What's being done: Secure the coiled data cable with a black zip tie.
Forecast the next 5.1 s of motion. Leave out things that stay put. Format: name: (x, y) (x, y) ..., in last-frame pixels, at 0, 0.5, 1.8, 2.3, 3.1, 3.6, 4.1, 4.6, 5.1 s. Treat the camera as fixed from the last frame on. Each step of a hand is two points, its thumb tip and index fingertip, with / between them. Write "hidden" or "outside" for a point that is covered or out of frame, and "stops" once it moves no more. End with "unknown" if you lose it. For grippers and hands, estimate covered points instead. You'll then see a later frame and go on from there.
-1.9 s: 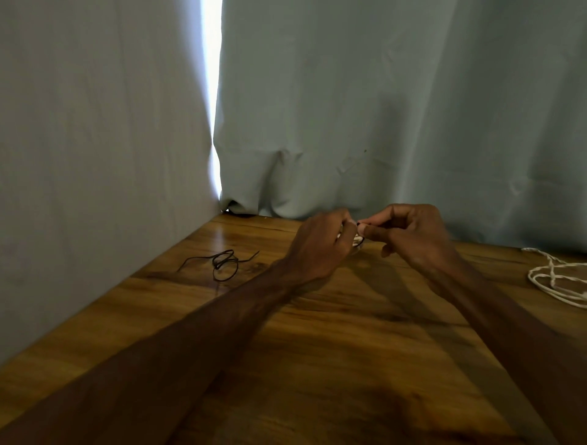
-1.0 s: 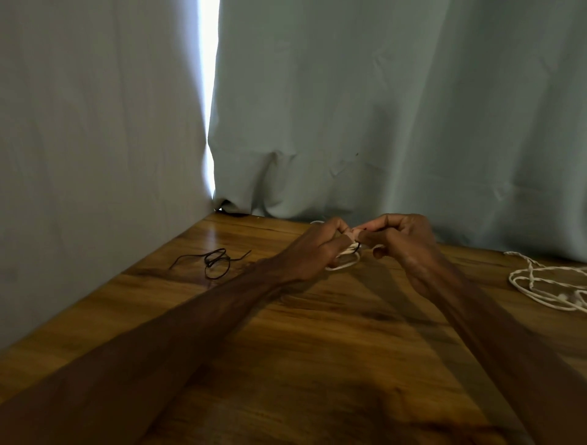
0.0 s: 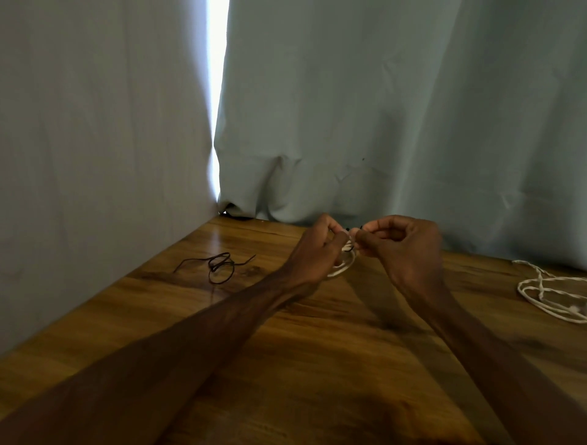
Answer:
coiled white data cable: (343, 258) (346, 259) (348, 258) (351, 259) (347, 261) (346, 272) (344, 279) (345, 280) (355, 280)
black zip tie: (352, 235) (356, 235) (358, 241) (361, 252) (361, 260) (358, 260) (356, 255) (357, 254) (365, 252)
left hand: (348, 228)/(344, 233) (348, 230)/(348, 234) (354, 234)/(352, 235) (359, 240)/(356, 243) (361, 253)/(356, 252) (354, 248)/(357, 254) (347, 249)/(355, 258) (355, 249)/(367, 258) (362, 260)/(354, 275)
right hand: (357, 232)/(366, 231) (362, 232)/(363, 226) (368, 241)/(364, 239) (364, 245)/(366, 239) (369, 253)/(364, 251) (369, 247)/(363, 247) (361, 241)/(357, 241) (360, 235)/(358, 236) (370, 237)/(366, 238)

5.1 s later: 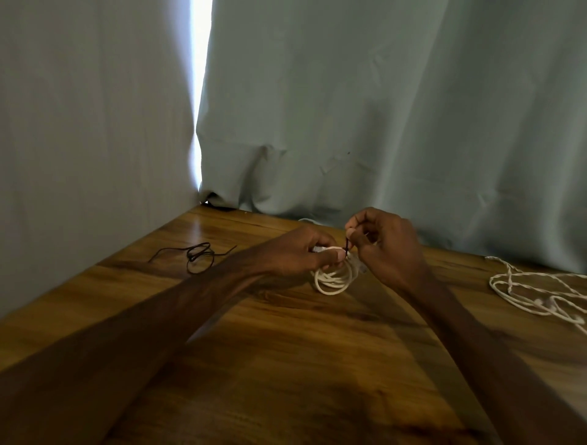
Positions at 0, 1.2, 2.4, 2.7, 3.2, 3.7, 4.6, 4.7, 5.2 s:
coiled white data cable: (336, 273) (334, 274) (328, 253) (321, 234) (323, 236) (320, 235) (323, 237) stops
black zip tie: (347, 245) (346, 249) (346, 227) (341, 224) (343, 228) stops
left hand: (343, 254)/(335, 268) (345, 254)/(343, 266) (344, 237)/(338, 245) (339, 233)/(333, 236) (342, 236)/(335, 238) (338, 235)/(333, 239) (342, 240)/(332, 241) (342, 240)/(334, 240) (346, 240)/(339, 242)
right hand: (352, 230)/(348, 231) (353, 247)/(348, 239) (356, 219)/(353, 218) (352, 221)/(350, 217) (353, 220)/(351, 219) (349, 223)/(348, 221) (352, 232)/(348, 223) (352, 231)/(348, 223) (349, 228)/(342, 223)

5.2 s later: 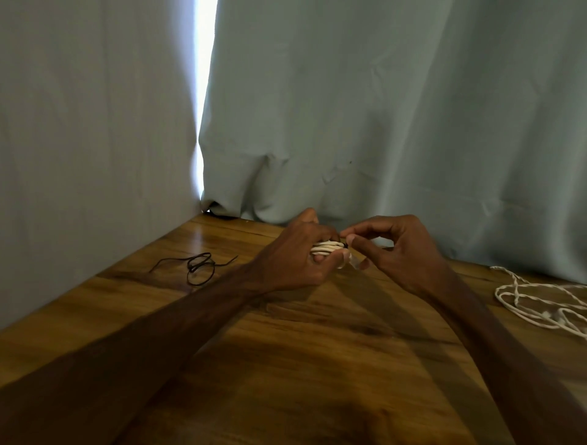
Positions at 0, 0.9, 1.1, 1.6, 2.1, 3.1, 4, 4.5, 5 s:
coiled white data cable: (328, 250) (328, 250) (327, 250) (326, 251) (326, 252) (330, 258) (329, 260) (327, 258) (328, 263)
black zip tie: (345, 243) (345, 244) (345, 243) (342, 243) (342, 245) (348, 256) (348, 257) (346, 255) (345, 244)
left hand: (348, 251)/(341, 253) (347, 250)/(344, 251) (347, 250)/(344, 252) (343, 249)/(340, 256) (344, 251)/(340, 256) (348, 262)/(336, 266) (349, 263)/(333, 270) (346, 261)/(336, 269) (348, 253)/(342, 258)
right hand: (352, 239)/(345, 234) (353, 242)/(347, 234) (353, 242)/(347, 234) (350, 243)/(344, 235) (352, 244)/(345, 235) (358, 260)/(354, 248) (356, 258)/(353, 254) (355, 259)/(354, 252) (343, 273)/(341, 238)

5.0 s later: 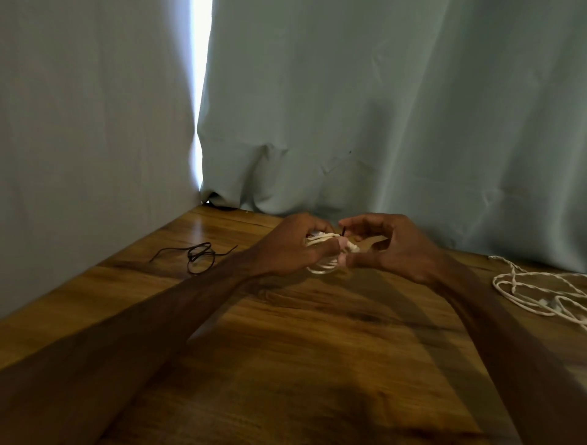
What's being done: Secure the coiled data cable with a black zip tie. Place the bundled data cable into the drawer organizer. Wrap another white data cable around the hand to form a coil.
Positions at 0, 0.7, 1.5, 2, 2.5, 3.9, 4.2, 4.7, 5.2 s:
coiled white data cable: (327, 251) (361, 263) outside outside outside hidden hidden hidden hidden
black zip tie: (344, 232) (367, 239) outside outside outside hidden hidden hidden hidden
twisted white data cable: (540, 292) (540, 292) (540, 292) (540, 292) (540, 292) (541, 295) (521, 297) (472, 295) (462, 283)
left hand: (347, 241)/(340, 246) (346, 238)/(347, 249) outside outside outside (507, 315)/(512, 318) (498, 306)/(506, 298) (462, 288)/(469, 291) (416, 260)/(426, 252)
right hand: (342, 260)/(339, 226) (369, 257)/(370, 245) outside outside outside (583, 309)/outside (575, 311)/(583, 295) (533, 294)/(523, 282) outside/(583, 290)

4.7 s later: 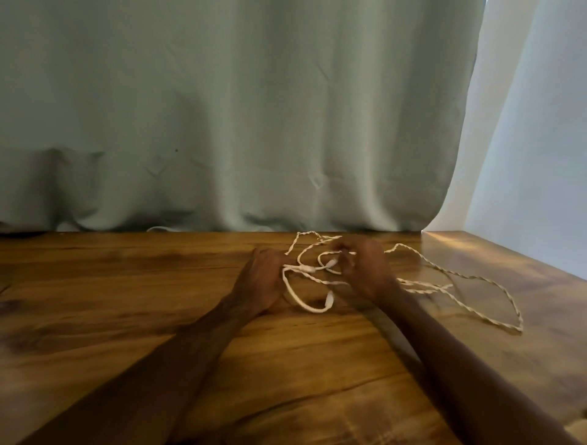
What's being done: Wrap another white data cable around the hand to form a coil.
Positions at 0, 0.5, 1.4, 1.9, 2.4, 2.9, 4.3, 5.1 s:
twisted white data cable: (321, 269) (313, 261) (304, 262) (268, 260) (231, 287) (231, 283) (278, 304) (280, 280)
left hand: (288, 270)/(296, 270) (248, 253)/(257, 243) (318, 296)/(313, 280) (206, 267)/(211, 261) (149, 274)/(133, 253) (152, 223)/(158, 240) (173, 208)/(155, 225) (173, 251)/(203, 212)
right hand: (339, 261)/(332, 253) (375, 245)/(370, 249) (328, 238)/(321, 233) (319, 280)/(302, 253) (282, 274)/(267, 257) (235, 234)/(218, 205) (204, 208)/(193, 215) unknown

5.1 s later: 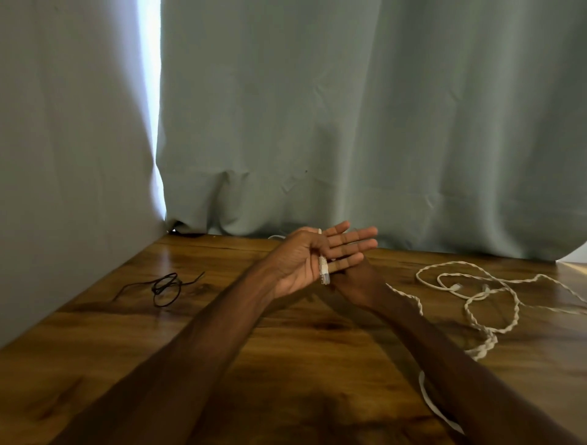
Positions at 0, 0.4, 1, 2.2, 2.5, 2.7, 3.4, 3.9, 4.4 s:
twisted white data cable: (404, 295) (413, 282) (319, 258) (396, 318) (390, 318) (386, 316) (302, 259) (298, 273) (324, 256)
left hand: (335, 259)/(355, 226) (332, 256)/(357, 246) (328, 261)/(350, 229) (326, 229)/(334, 270) (334, 244)/(322, 262) (343, 241)/(330, 266) (317, 247)/(314, 238) (297, 247)/(289, 232) (331, 247)/(343, 285)

